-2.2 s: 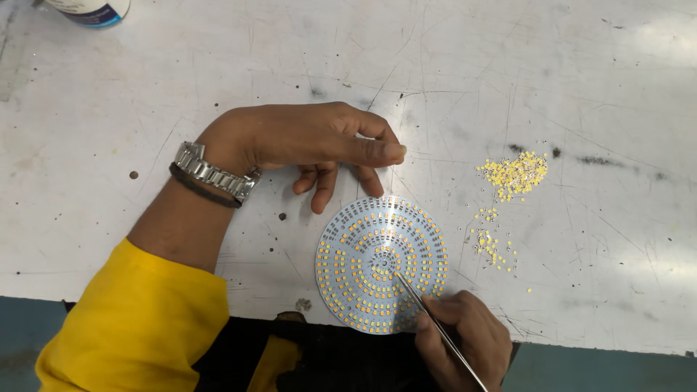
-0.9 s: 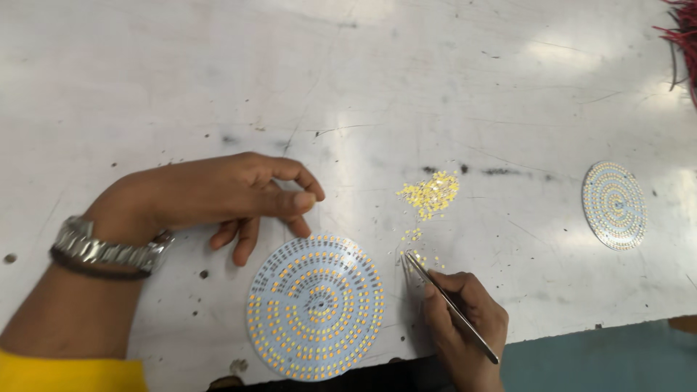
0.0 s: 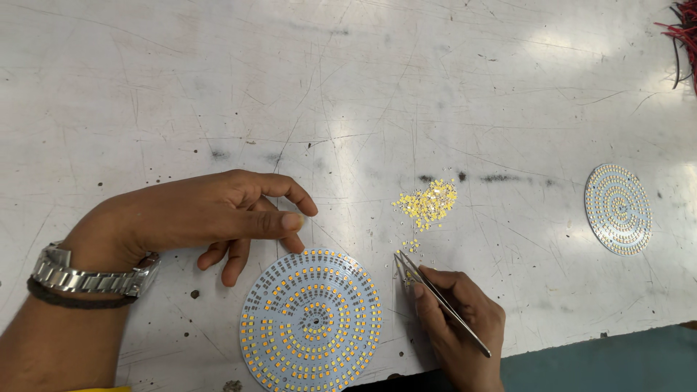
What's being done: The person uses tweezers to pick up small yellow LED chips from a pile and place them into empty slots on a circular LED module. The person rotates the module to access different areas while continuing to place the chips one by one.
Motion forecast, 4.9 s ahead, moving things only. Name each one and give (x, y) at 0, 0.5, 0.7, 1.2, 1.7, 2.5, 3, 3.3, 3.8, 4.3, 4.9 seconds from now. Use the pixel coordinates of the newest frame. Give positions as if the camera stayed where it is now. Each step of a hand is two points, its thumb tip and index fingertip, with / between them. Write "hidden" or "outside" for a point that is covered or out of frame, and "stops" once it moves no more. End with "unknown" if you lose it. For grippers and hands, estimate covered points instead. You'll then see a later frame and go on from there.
circular LED module: (310, 322) (310, 322) (310, 322) (310, 322) (310, 322) (310, 322) (335, 355) (337, 360) stops
metal tweezers: (444, 305) (455, 347) (422, 352) (419, 331) (413, 335) (463, 308) (443, 359) (441, 365) (434, 369) (513, 332) (495, 334)
left hand: (300, 221)/(313, 212) (305, 215)/(312, 219) (308, 217)/(315, 216) (307, 217)/(317, 218) (310, 218)/(316, 217) (310, 220)/(314, 217) (358, 281)/(353, 262) (364, 282)/(357, 266) (361, 281)/(354, 262) (350, 288)/(348, 260) (358, 290)/(346, 266)
right hand: (419, 286)/(427, 275) (409, 314)/(415, 301) (386, 342)/(394, 329) (386, 333)/(389, 318) (382, 339)/(385, 320) (435, 288)/(442, 283) (405, 357)/(411, 339) (404, 370)/(408, 351) (394, 373)/(398, 353) (480, 311)/(483, 303) (459, 318)/(469, 310)

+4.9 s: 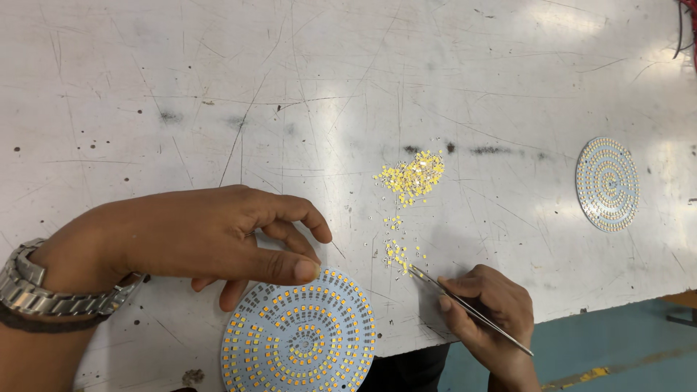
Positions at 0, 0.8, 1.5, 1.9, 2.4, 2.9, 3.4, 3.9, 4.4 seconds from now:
circular LED module: (298, 340) (298, 340) (298, 340) (298, 340) (298, 340) (298, 340) (278, 312) (288, 313) (240, 278)
metal tweezers: (473, 310) (419, 327) (408, 320) (408, 320) (514, 321) (524, 302) (514, 292) (492, 291) (454, 308)
left hand: (325, 271)/(319, 243) (332, 267)/(329, 245) (333, 269)/(330, 242) (331, 269)/(328, 242) (196, 248)/(272, 193) outside/(298, 373) (219, 390)/(228, 346) (208, 385)/(182, 378) (271, 156)/(247, 155)
right hand: (437, 295)/(448, 287) (390, 342)/(387, 316) (382, 338)/(369, 319) (379, 336)/(367, 319) (480, 318)/(477, 290) (512, 287)/(503, 288) (499, 276)/(494, 277) (473, 274)/(472, 268) (440, 286)/(453, 274)

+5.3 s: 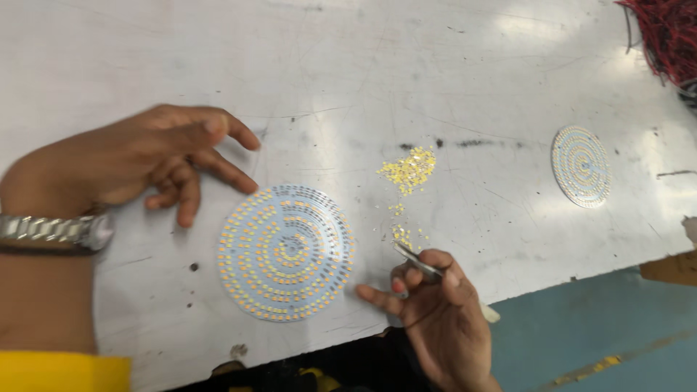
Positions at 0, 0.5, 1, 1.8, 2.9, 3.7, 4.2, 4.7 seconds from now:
metal tweezers: (444, 281) (509, 320) (490, 318) (470, 331) (477, 308) (465, 309) (395, 325) (396, 331)
small yellow LED chip: (460, 268) (460, 268) (442, 273) (412, 286) hidden hidden hidden hidden
small yellow LED chip: hidden hidden hidden hidden (423, 257) (414, 265) (345, 286) (343, 293)
left hand: (228, 120)/(249, 148) (236, 128)/(246, 146) (211, 135)/(223, 153) (268, 141)/(281, 149) (271, 142)/(278, 156) (280, 147)/(289, 156) (300, 149)/(300, 165) (296, 153)/(303, 162)
right hand: (454, 280)/(425, 268) (487, 308)/(491, 298) (466, 305)/(476, 299) (442, 307)/(449, 302) (453, 285)/(460, 283) (438, 292)/(445, 286) (374, 310)/(384, 305) (372, 315)/(385, 312)

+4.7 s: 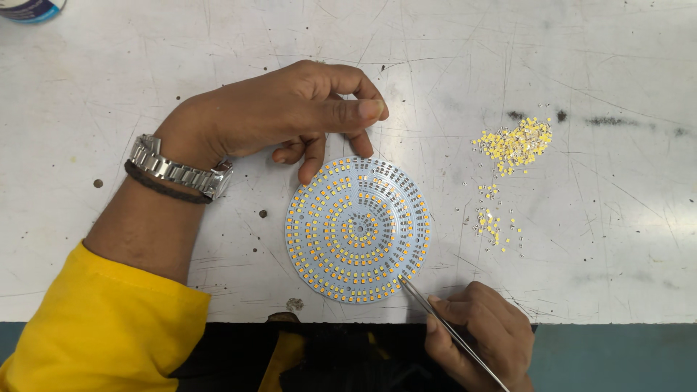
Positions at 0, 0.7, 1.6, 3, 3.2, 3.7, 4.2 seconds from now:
metal tweezers: (454, 334) (534, 326) (538, 321) (454, 324) (538, 317) (558, 312) (500, 320)
left hand: (374, 109)/(378, 123) (360, 125)/(375, 125) (355, 128)/(361, 131) (390, 122)/(383, 132) (387, 125)/(382, 133) (383, 134)/(374, 132) (388, 125)/(381, 137)
right hand: (429, 310)/(445, 310) (508, 295)/(520, 297) (509, 292)/(528, 291) (438, 302)/(453, 300) (508, 289)/(519, 289) (535, 283)/(545, 280) (473, 294)/(482, 289)

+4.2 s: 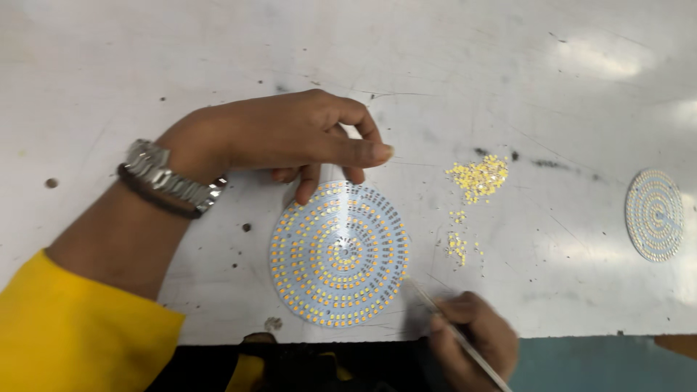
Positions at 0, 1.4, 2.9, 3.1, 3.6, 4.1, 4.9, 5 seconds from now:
metal tweezers: (460, 338) (517, 305) (433, 336) (431, 339) (514, 316) (510, 313) (467, 334) (445, 338)
small yellow LED chip: hidden hidden hidden hidden (467, 257) (466, 257) (408, 281) (385, 285)
left hand: (382, 156)/(366, 163) (383, 163)/(361, 166) (387, 161)/(368, 161) (385, 162)/(366, 162) (376, 172)/(354, 163) (376, 169)/(348, 158) (379, 162)/(368, 160) (386, 162)/(364, 165)
right hand: (436, 313)/(444, 309) (497, 284)/(499, 277) (403, 315)/(415, 308) (401, 321)/(414, 313) (495, 294)/(499, 287) (490, 291)/(495, 284) (442, 314)/(447, 307) (418, 318)/(425, 309)

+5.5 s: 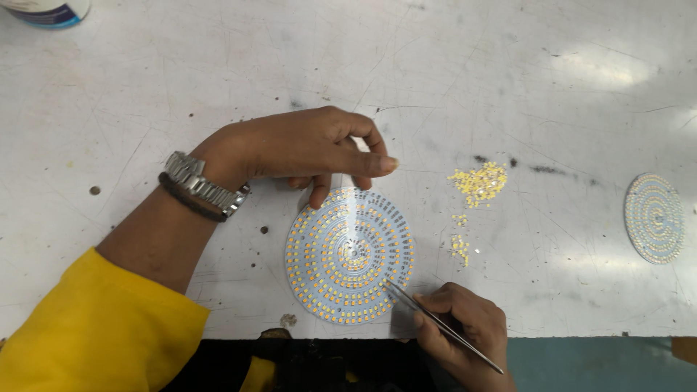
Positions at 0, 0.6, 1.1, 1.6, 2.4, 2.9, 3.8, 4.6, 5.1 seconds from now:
metal tweezers: (444, 326) (508, 300) (502, 301) (461, 314) (486, 302) (499, 309) (480, 315) (440, 356) (466, 327)
right hand: (415, 314)/(424, 305) (486, 284)/(489, 275) (479, 285)/(483, 277) (435, 304)/(438, 293) (458, 284)/(461, 280) (472, 292)/(475, 289) (452, 300)/(457, 293) (416, 335)/(427, 329) (440, 311)/(449, 305)

